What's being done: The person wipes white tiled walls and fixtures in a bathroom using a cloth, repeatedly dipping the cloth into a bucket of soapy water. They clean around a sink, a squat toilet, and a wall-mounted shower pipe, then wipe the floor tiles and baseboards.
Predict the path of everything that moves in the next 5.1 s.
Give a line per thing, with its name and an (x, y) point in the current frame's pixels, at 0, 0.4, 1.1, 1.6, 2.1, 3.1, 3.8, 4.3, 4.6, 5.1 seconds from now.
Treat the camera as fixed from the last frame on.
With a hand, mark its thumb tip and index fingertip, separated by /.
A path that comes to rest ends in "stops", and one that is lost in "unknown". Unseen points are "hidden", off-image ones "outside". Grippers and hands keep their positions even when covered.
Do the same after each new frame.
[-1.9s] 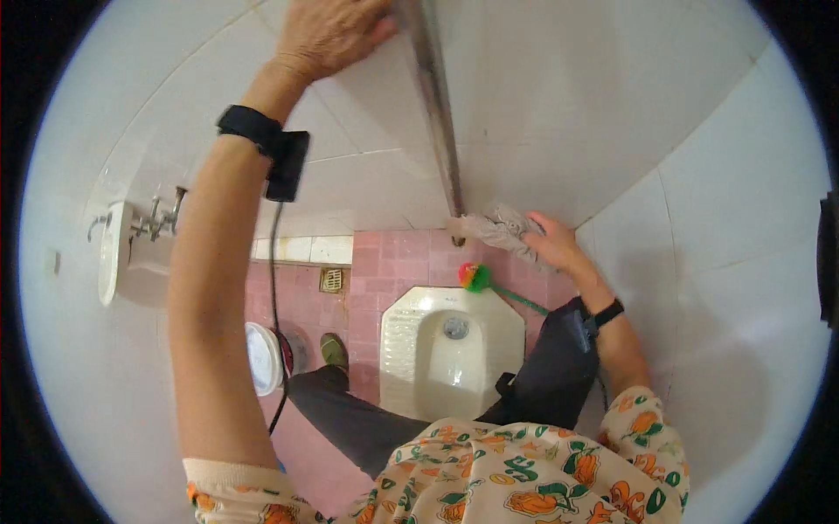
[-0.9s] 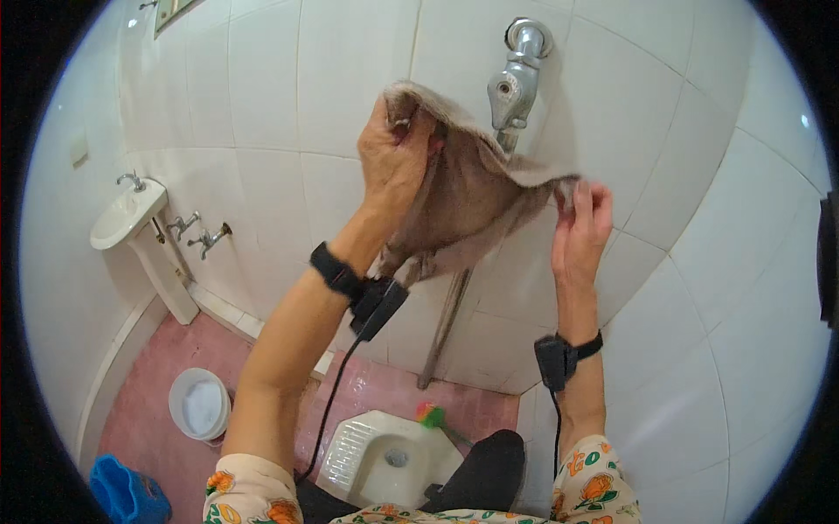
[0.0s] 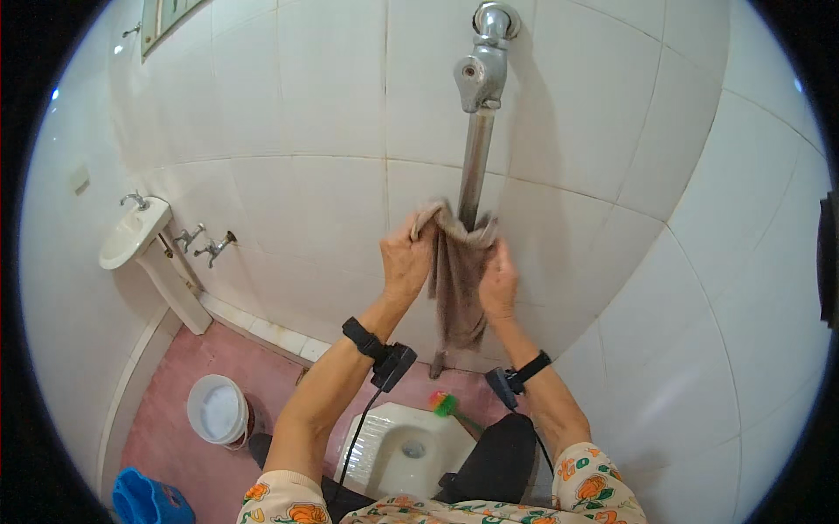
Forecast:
gray-brown cleaning cloth: (458, 262) (484, 153) (460, 176) (476, 137) (452, 193) (480, 180) (474, 234) (494, 248) (489, 294) (465, 322)
left hand: (433, 220)/(431, 213) (515, 65)/(476, 51) (492, 87)/(471, 56) (471, 125)/(475, 105) (486, 92)/(499, 68) (475, 125)/(470, 111) (466, 218)/(462, 193) (479, 254)/(473, 234) (480, 298)/(468, 279) (440, 347)/(434, 320)
right hand: (495, 253)/(500, 232) (513, 81)/(515, 65) (490, 130)/(499, 108) (481, 151)/(502, 121) (480, 142)/(505, 107) (510, 127)/(527, 87) (493, 219)/(505, 192) (473, 274)/(481, 259) (471, 313)/(474, 299) (471, 324)/(472, 311)

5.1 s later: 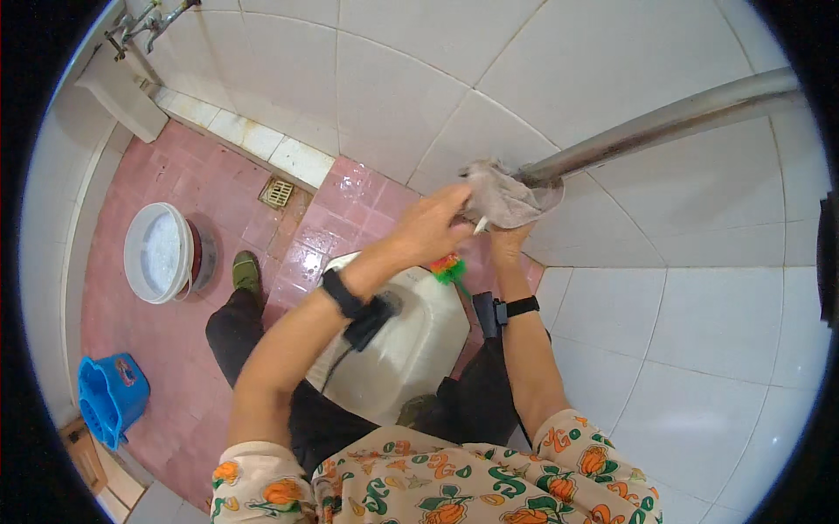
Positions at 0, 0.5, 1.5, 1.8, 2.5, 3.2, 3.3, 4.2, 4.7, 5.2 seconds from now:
gray-brown cleaning cloth: (507, 196) (495, 218) (512, 215) (622, 155) (500, 202) (480, 215) (472, 207) (458, 209) (457, 116) (416, 179)
left hand: (470, 225)/(478, 185) (343, 280)/(344, 262) (333, 269)/(330, 255) (332, 274)/(330, 259) (340, 285)/(342, 268) (345, 279)/(345, 263) (342, 280)/(340, 266) (341, 298)/(338, 289) (336, 271)/(336, 269) (342, 272)/(339, 265)
right hand: (507, 194)/(513, 178) (513, 209)/(518, 200) (589, 223)/(570, 197) (619, 198)/(634, 153) (507, 221)/(496, 205) (508, 210)/(497, 196) (503, 211)/(499, 201) (464, 216)/(462, 209) (513, 117)/(484, 79) (427, 167)/(423, 161)

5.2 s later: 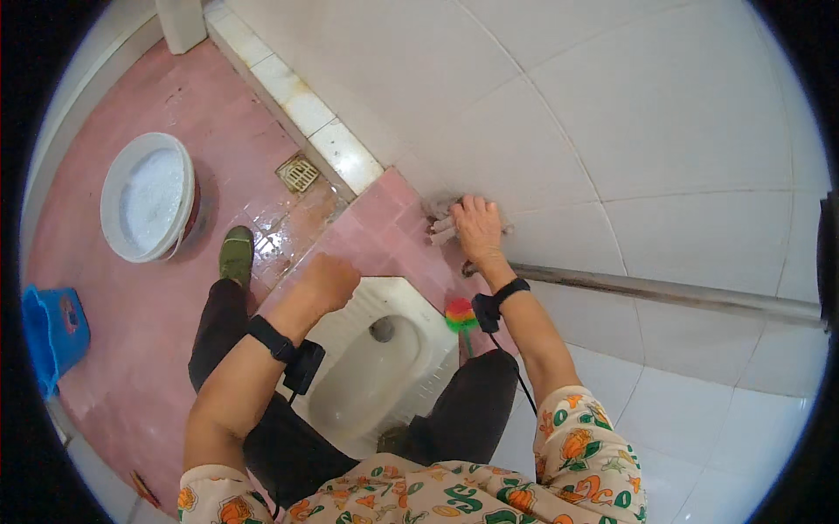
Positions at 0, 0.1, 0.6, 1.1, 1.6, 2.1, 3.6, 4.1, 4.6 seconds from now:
gray-brown cleaning cloth: (448, 220) (438, 221) (593, 45) (429, 136) (440, 109) (396, 160) (426, 241) (300, 226) (460, 132)
left hand: (348, 288)/(346, 280) (348, 289)/(347, 282) (355, 277)/(356, 277) (348, 283)/(349, 284) (355, 286)/(353, 277) (345, 306)/(342, 296) (326, 344)/(324, 337) (305, 255)/(297, 240) (428, 159)/(404, 143)
right hand: (463, 212)/(461, 205) (450, 221)/(449, 214) (647, 73)/(629, 41) (447, 141)/(444, 129) (465, 102)/(452, 89) (405, 165)/(397, 144) (409, 253)/(426, 238) (303, 242)/(313, 222) (474, 128)/(500, 122)

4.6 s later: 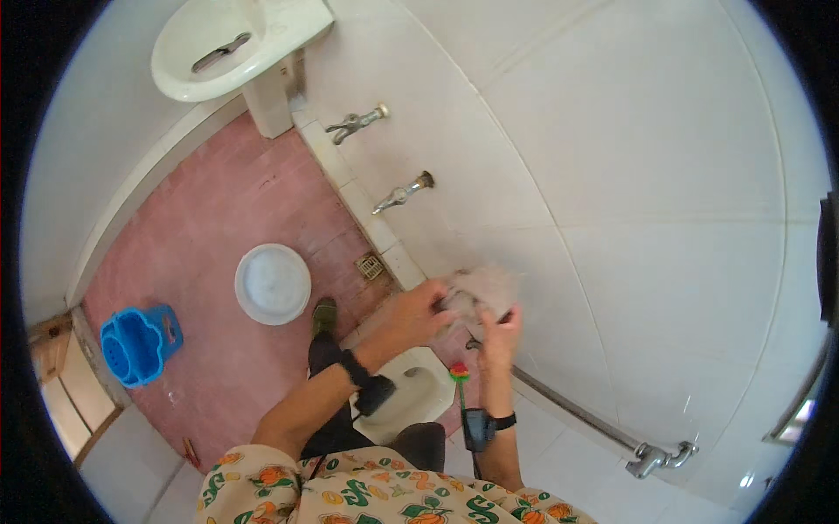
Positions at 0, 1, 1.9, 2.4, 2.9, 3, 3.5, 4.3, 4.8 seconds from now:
gray-brown cleaning cloth: (477, 296) (478, 253) (284, 302) (279, 294) (279, 294) (279, 294) (279, 294) (279, 294) (232, 206)
white plastic bucket: (273, 284) (273, 284) (273, 284) (280, 301) (270, 295) (261, 283) (226, 243) (192, 190) (192, 190)
left hand: (457, 313)/(445, 297) (305, 157)/(309, 135) (232, 59)/(249, 15) (245, 64)/(265, 19) (244, 70)/(267, 28) (244, 73)/(265, 32) (274, 72)/(293, 43) (211, 242)/(221, 223) (216, 217)/(215, 203)
right hand: (484, 303)/(501, 290) (506, 253)/(504, 252) (302, 308)/(307, 304) (298, 340)/(307, 334) (298, 336)/(312, 324) (289, 323)/(301, 310) (235, 256)/(249, 253) (226, 201)/(232, 177) (233, 197)/(224, 187)

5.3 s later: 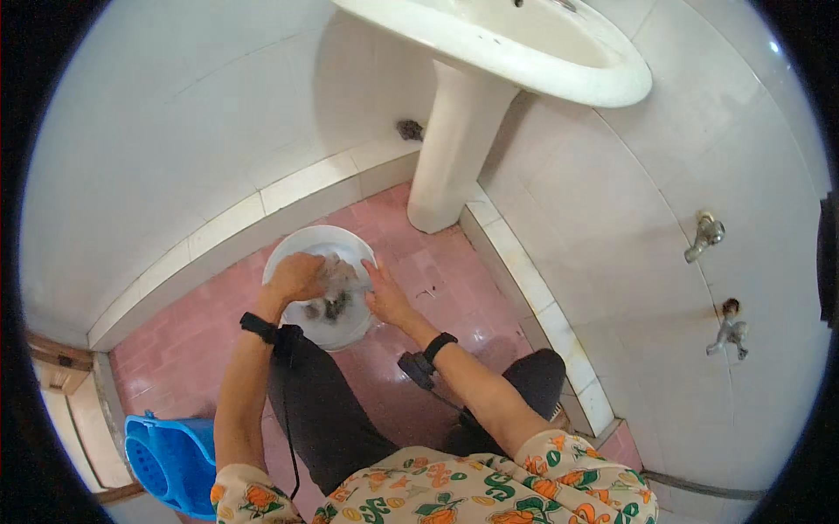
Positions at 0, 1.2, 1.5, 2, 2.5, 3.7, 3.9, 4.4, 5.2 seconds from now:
gray-brown cleaning cloth: (334, 283) (639, 144) (598, 228) (613, 234) (682, 148) (634, 140) (607, 132) (542, 181) (564, 101)
left hand: (322, 293)/(320, 276) (415, 310)/(415, 294) (394, 326)/(396, 306) (400, 321)/(401, 306) (396, 319)/(395, 313) stops
right hand: (373, 293)/(370, 261) (651, 163)/(644, 134) (600, 235)/(593, 222) (619, 227)/(620, 220) (682, 125)/(684, 120) (650, 125)/(655, 104) (627, 121)/(631, 104) (541, 170)/(538, 163) (569, 96)/(581, 78)

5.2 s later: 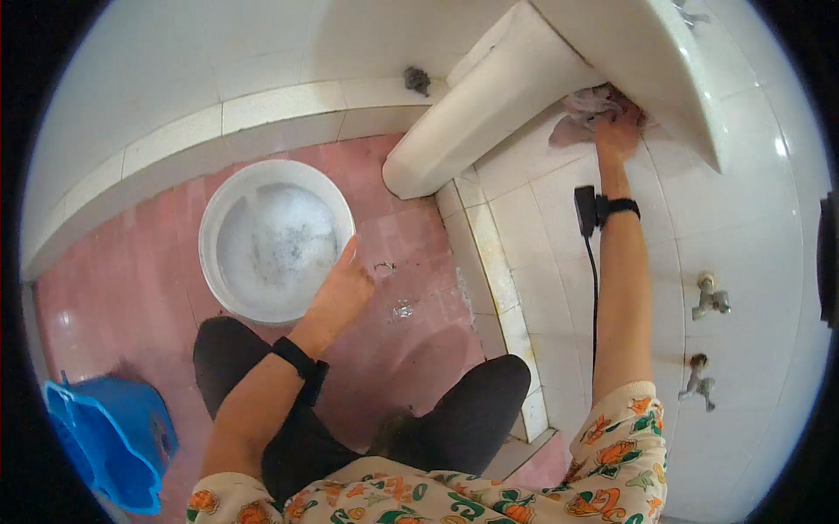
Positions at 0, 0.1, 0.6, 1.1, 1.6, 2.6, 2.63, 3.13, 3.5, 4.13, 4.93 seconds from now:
gray-brown cleaning cloth: (590, 111) (585, 113) (502, 175) (472, 180) (512, 306) (497, 280) (505, 294) (497, 296) (500, 330) (518, 399) (558, 384)
left hand: (357, 287)/(356, 284) (359, 290)/(357, 286) (360, 284)/(357, 287) (361, 291)/(355, 290) (355, 287)/(348, 288) (350, 283)/(345, 284) (349, 282)/(344, 283) (348, 279)/(341, 278) (340, 274)/(337, 272) (341, 270)/(336, 269) (334, 266)/(328, 259)
right hand: (606, 112)/(624, 102) (600, 105)/(620, 92) (524, 157)/(523, 147) (487, 202)/(476, 178) (526, 340)/(522, 320) (507, 315)/(505, 297) (511, 330)/(510, 310) (489, 312)/(492, 291) (503, 361)/(506, 339) (512, 408)/(524, 402) (574, 395)/(578, 389)

